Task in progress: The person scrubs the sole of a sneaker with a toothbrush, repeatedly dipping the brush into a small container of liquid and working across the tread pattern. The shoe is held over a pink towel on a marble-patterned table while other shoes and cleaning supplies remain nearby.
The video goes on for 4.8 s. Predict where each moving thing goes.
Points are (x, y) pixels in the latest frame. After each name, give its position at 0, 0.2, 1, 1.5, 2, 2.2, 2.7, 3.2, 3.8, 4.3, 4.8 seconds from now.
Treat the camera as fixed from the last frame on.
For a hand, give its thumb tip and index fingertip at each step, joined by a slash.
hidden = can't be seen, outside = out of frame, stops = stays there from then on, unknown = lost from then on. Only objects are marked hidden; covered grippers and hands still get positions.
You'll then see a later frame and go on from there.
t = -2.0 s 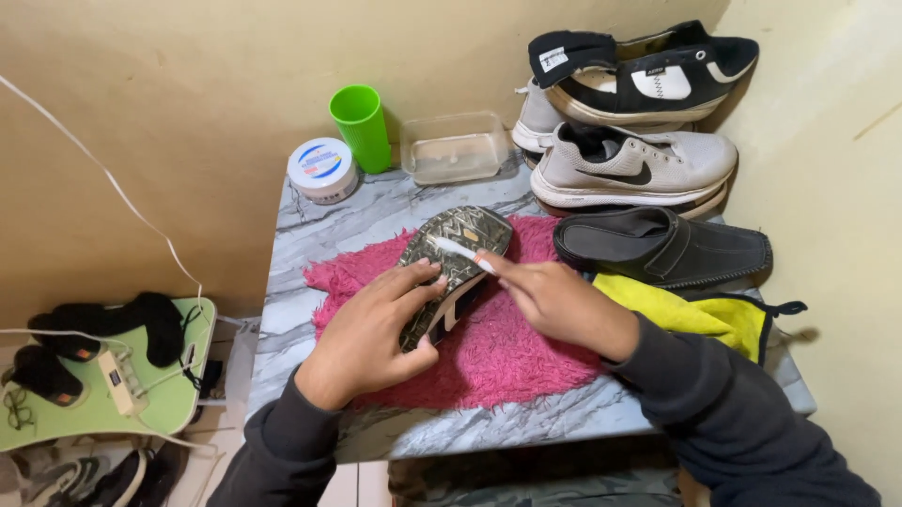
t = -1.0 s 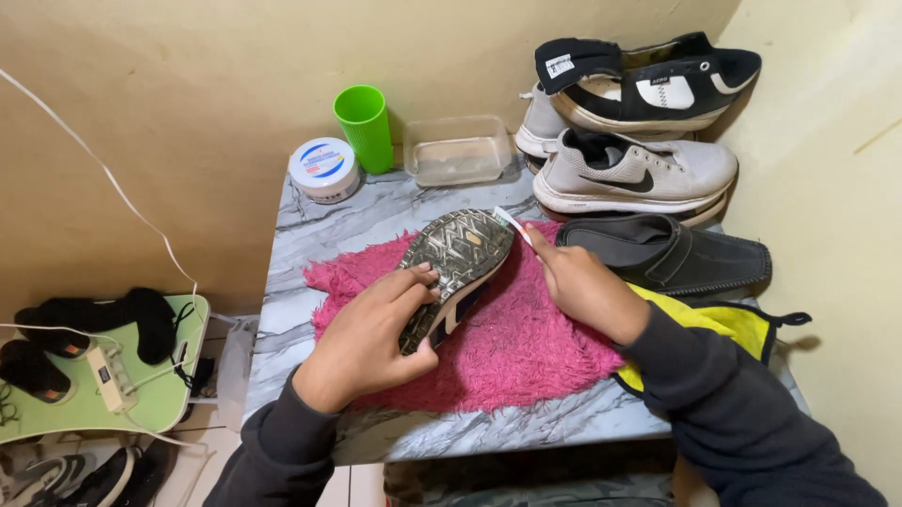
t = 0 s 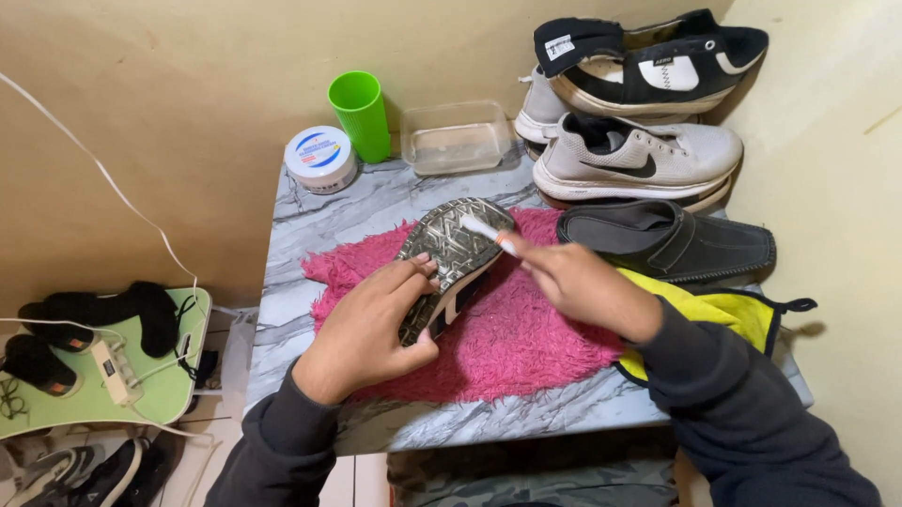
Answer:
white and orange toothbrush: (506, 244) (512, 233) (516, 253) (529, 238) (538, 235) (536, 232) (521, 233) (509, 231) (531, 249) (508, 236) (485, 273)
left hand: (430, 339)/(432, 295) (429, 338)/(430, 293) (423, 332)/(424, 290) (425, 333)/(426, 287) (423, 334)/(428, 286) (423, 334)/(426, 287) (426, 334)/(430, 282) (426, 337)/(431, 284) (431, 337)/(434, 283) (429, 338)/(436, 285) (424, 336)/(439, 272)
right hand: (527, 270)/(496, 246) (535, 258)/(503, 236) (541, 272)/(506, 251) (552, 261)/(522, 238) (567, 260)/(538, 243) (555, 252)/(528, 230) (546, 256)/(518, 230) (535, 272)/(511, 227) (565, 286)/(537, 247) (535, 266)/(506, 233) (517, 293)/(477, 267)

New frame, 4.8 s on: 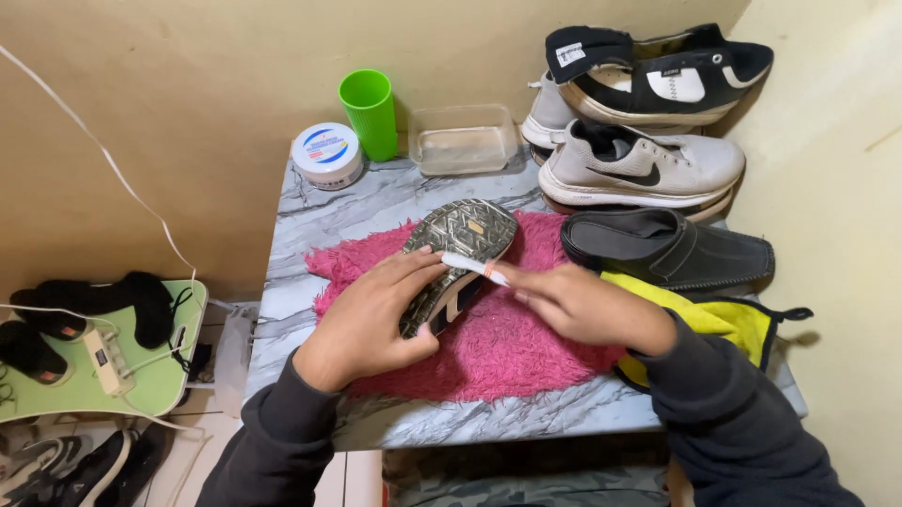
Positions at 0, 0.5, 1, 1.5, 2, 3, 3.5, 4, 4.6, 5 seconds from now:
white and orange toothbrush: (490, 273) (526, 244) (504, 257) (487, 247) (505, 292) (521, 269) (518, 263) (504, 278) (520, 263) (533, 256)
left hand: (427, 333)/(444, 271) (432, 337)/(433, 288) stops
right hand: (521, 294)/(482, 267) (555, 268)/(520, 243) (536, 280)/(501, 254) (511, 273)/(478, 237) (531, 297)/(500, 288) (554, 283)/(516, 263) (555, 277)/(511, 255) (543, 279)/(503, 270) (547, 262)/(525, 255) (558, 256)/(552, 251)

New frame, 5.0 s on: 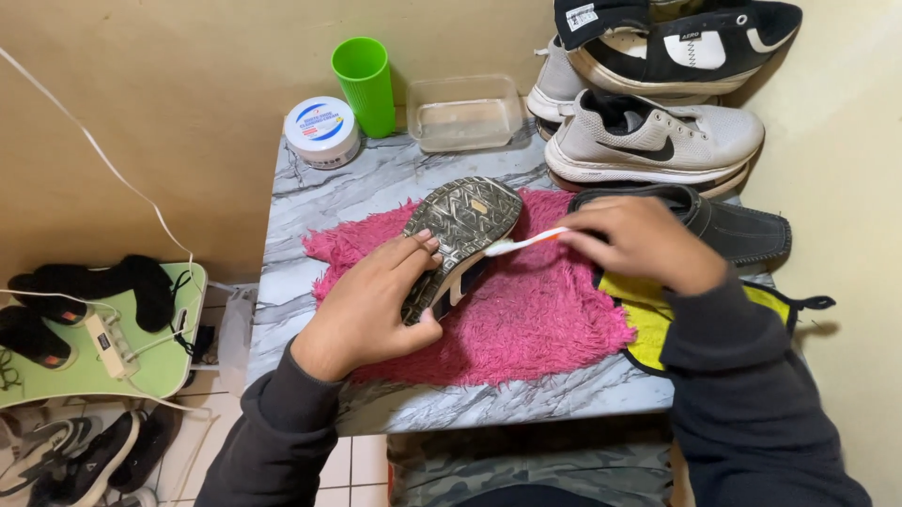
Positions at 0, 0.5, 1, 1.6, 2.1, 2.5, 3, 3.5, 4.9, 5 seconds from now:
sneaker with dark patterned sole: (452, 241) (454, 241) (454, 243) (443, 237) (428, 230) (435, 227) (439, 230) (428, 233) stops
white and orange toothbrush: (540, 238) (535, 224) (543, 211) (549, 209) (544, 198) (530, 205) (517, 211) (555, 155) (518, 204) (507, 217)
left hand: (434, 321)/(436, 266) (431, 321)/(435, 267) (438, 313)/(437, 203) (414, 286)/(437, 192) (402, 283)/(425, 194) (423, 268)/(436, 223) (423, 267)/(436, 227) (420, 272)/(429, 225) stops
right hand: (566, 237)/(559, 232) (565, 248)/(533, 227) (572, 234)/(540, 209) (575, 232)/(541, 203) (573, 228)/(543, 194) (561, 241)/(527, 203) (548, 245)/(513, 205) (568, 177)/(569, 161) (539, 229)/(513, 196) (528, 240)/(501, 211)

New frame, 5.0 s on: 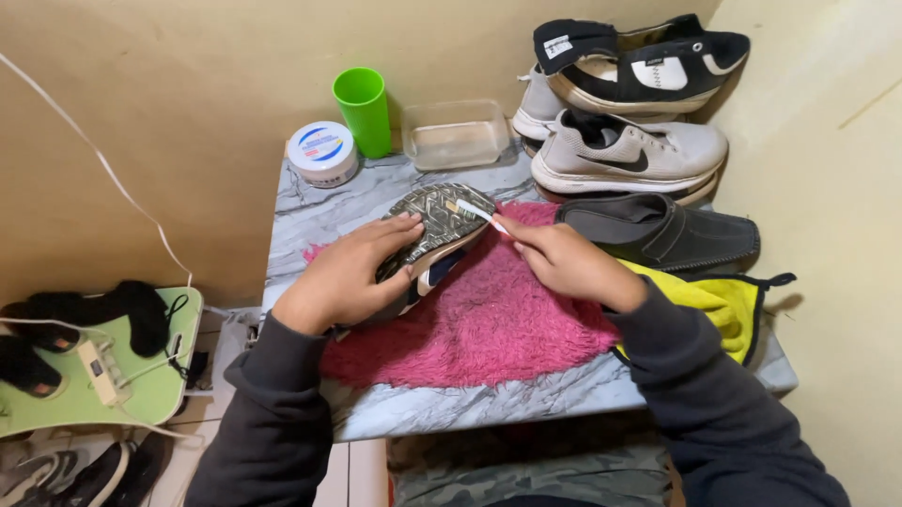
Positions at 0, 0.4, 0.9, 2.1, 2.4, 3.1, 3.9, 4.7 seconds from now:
white and orange toothbrush: (498, 225) (512, 218) (516, 221) (484, 208) (501, 226) (472, 193) (503, 234) (504, 212)
right hand: (518, 246)/(492, 220) (539, 242)/(510, 221) (537, 245)/(514, 223) (505, 231)/(480, 209) (524, 241)/(497, 222) (483, 205)/(462, 189) (519, 250)/(490, 230) (527, 248)/(498, 219)

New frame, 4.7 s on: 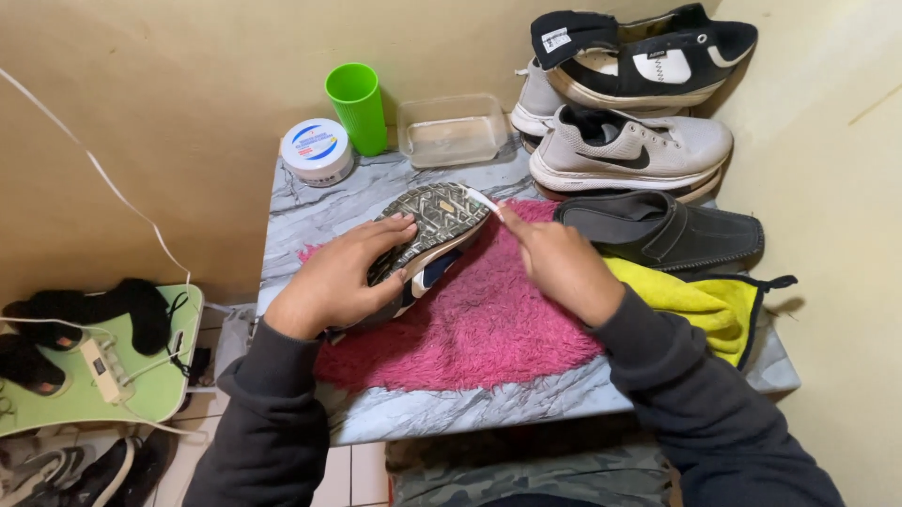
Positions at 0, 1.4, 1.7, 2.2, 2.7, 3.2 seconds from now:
white and orange toothbrush: (500, 213) (480, 223) (491, 222) (490, 226) (497, 214) (500, 229)
right hand: (524, 250)/(494, 220) (499, 238)/(475, 217) (519, 239)/(489, 220) (511, 241)/(484, 223) (520, 232)/(493, 211) (524, 246)/(499, 233)

